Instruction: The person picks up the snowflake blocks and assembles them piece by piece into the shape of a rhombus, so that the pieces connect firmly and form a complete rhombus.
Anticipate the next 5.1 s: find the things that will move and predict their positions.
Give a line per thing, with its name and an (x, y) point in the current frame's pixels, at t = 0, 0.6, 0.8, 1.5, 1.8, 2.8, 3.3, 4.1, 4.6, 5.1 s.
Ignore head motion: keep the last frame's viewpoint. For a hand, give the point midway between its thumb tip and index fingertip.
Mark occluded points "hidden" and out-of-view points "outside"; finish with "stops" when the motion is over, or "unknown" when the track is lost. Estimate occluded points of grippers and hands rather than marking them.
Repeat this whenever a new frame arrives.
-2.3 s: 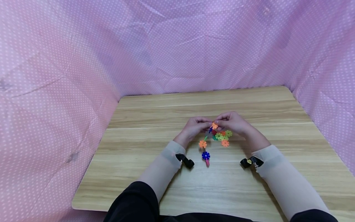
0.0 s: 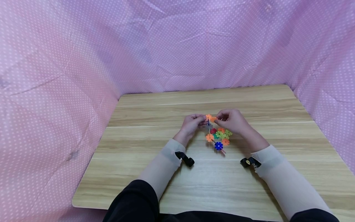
multicolored snowflake block chain: (209, 128) (212, 127) (212, 127) (215, 129) (215, 129) (217, 127) (217, 127) (217, 127) (217, 130) (216, 133)
orange snowflake block: (222, 130) (222, 130) (222, 130) (222, 130) (222, 130) (226, 126) (224, 122) (221, 120) (220, 122) (220, 124)
left hand: (206, 117) (207, 117) (207, 118) (207, 119) (207, 119) (208, 120) (208, 119) (207, 119) (209, 122) (208, 124)
right hand: (215, 122) (214, 121) (214, 122) (213, 122) (220, 125) (224, 126) (225, 121) (221, 117) (221, 120) (220, 123)

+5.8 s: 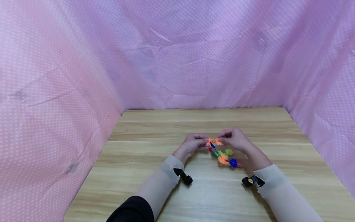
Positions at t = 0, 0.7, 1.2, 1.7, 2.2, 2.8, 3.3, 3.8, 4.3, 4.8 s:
multicolored snowflake block chain: (215, 149) (214, 146) (213, 146) (213, 145) (213, 143) (212, 142) (212, 143) (213, 143) (214, 145) (213, 147)
orange snowflake block: (213, 141) (211, 137) (210, 137) (210, 136) (209, 135) (209, 134) (209, 135) (210, 135) (211, 137) (208, 139)
orange snowflake block: (219, 142) (216, 137) (216, 137) (215, 137) (214, 135) (214, 134) (214, 134) (215, 134) (216, 137) (214, 138)
yellow-green snowflake block: (229, 152) (229, 152) (229, 150) (229, 148) (227, 141) (222, 132) (220, 133) (220, 134) stops
left hand: (208, 141) (205, 138) (204, 138) (204, 137) (204, 135) (203, 134) (203, 134) (204, 135) stops
right hand: (218, 140) (236, 156) (234, 158) (228, 150) (228, 141) (225, 133) (223, 134) (222, 135) (222, 137) (220, 138)

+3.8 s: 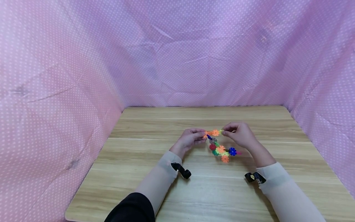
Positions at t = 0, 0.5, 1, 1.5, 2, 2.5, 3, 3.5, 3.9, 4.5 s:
multicolored snowflake block chain: (214, 141) (214, 143) (213, 145) (209, 148) stops
orange snowflake block: (210, 133) (211, 135) (209, 137) (204, 141) stops
orange snowflake block: (216, 133) (217, 135) (214, 136) (210, 140) stops
yellow-green snowflake block: (221, 132) (222, 134) (219, 134) (214, 138) (214, 137) stops
yellow-green snowflake block: hidden hidden hidden (220, 150) (219, 149) (222, 146) (222, 136) (221, 133) stops
right hand: (222, 133) (222, 135) (220, 136) (217, 140) (221, 149) (222, 147) (224, 137) (223, 133) stops

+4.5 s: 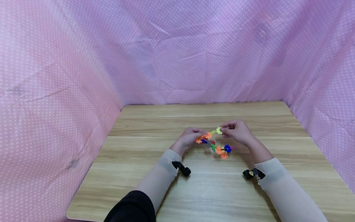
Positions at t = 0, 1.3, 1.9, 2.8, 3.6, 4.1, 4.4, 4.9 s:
multicolored snowflake block chain: (209, 143) (209, 144) (209, 144) (206, 145) (204, 143) (198, 139) (191, 136) (193, 138)
orange snowflake block: (204, 137) (204, 138) (204, 139) (203, 139) (202, 137) (195, 134) (188, 131) (189, 132)
orange snowflake block: (209, 135) (209, 135) (209, 136) (208, 138) (207, 137) (200, 133) (192, 129) (194, 130)
yellow-green snowflake block: (214, 133) (213, 133) (213, 134) (212, 136) (211, 135) (204, 130) (197, 127) (199, 128)
yellow-green snowflake block: (219, 130) (218, 132) (218, 133) (217, 135) (215, 133) (209, 128) (201, 125) (203, 127)
left hand: (205, 134) (207, 134) (207, 135) (208, 135) (206, 134) (198, 130) (191, 127) (192, 128)
right hand: (221, 130) (219, 131) (219, 132) (218, 133) (217, 132) (221, 132) (224, 142) (226, 146)

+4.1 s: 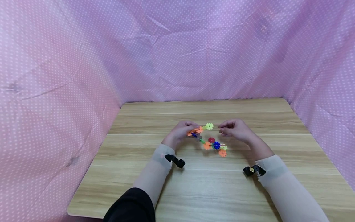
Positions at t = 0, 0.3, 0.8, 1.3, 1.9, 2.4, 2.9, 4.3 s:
multicolored snowflake block chain: (197, 137) (191, 134) (193, 135) (193, 135) (195, 136) (198, 137) (201, 139) (203, 141)
orange snowflake block: (195, 131) (187, 128) (189, 130) (189, 130) (192, 130) (195, 131) (198, 134) (199, 136)
orange snowflake block: (200, 130) (192, 126) (194, 128) (194, 128) (197, 128) (200, 130) (203, 132) (204, 134)
yellow-green snowflake block: (204, 128) (197, 124) (199, 125) (198, 126) (201, 126) (204, 127) (208, 130) (207, 130)
yellow-green snowflake block: (209, 126) (201, 122) (203, 124) (202, 124) (206, 124) (209, 125) (212, 128) (211, 127)
yellow-green snowflake block: (224, 147) (224, 147) (223, 143) (225, 140) (227, 128) (224, 125) (220, 126) (217, 127)
left hand: (198, 128) (191, 125) (192, 126) (192, 126) (195, 126) (198, 127) (201, 130) (204, 131)
right hand: (221, 130) (224, 139) (225, 144) (226, 141) (227, 131) (226, 126) (222, 127) (217, 129)

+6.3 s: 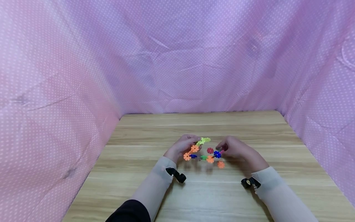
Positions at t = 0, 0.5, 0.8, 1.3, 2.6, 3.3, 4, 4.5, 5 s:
green snowflake block: (219, 153) (224, 151) (225, 149) (219, 138) (213, 139) stops
red snowflake block: (210, 150) (210, 150) (210, 150) (210, 150) (210, 150) (210, 150) (223, 149) (224, 145) (218, 135)
right hand: (219, 153) (223, 152) (225, 151) (221, 138) (214, 139) (216, 143) (223, 146) (225, 145) (220, 136)

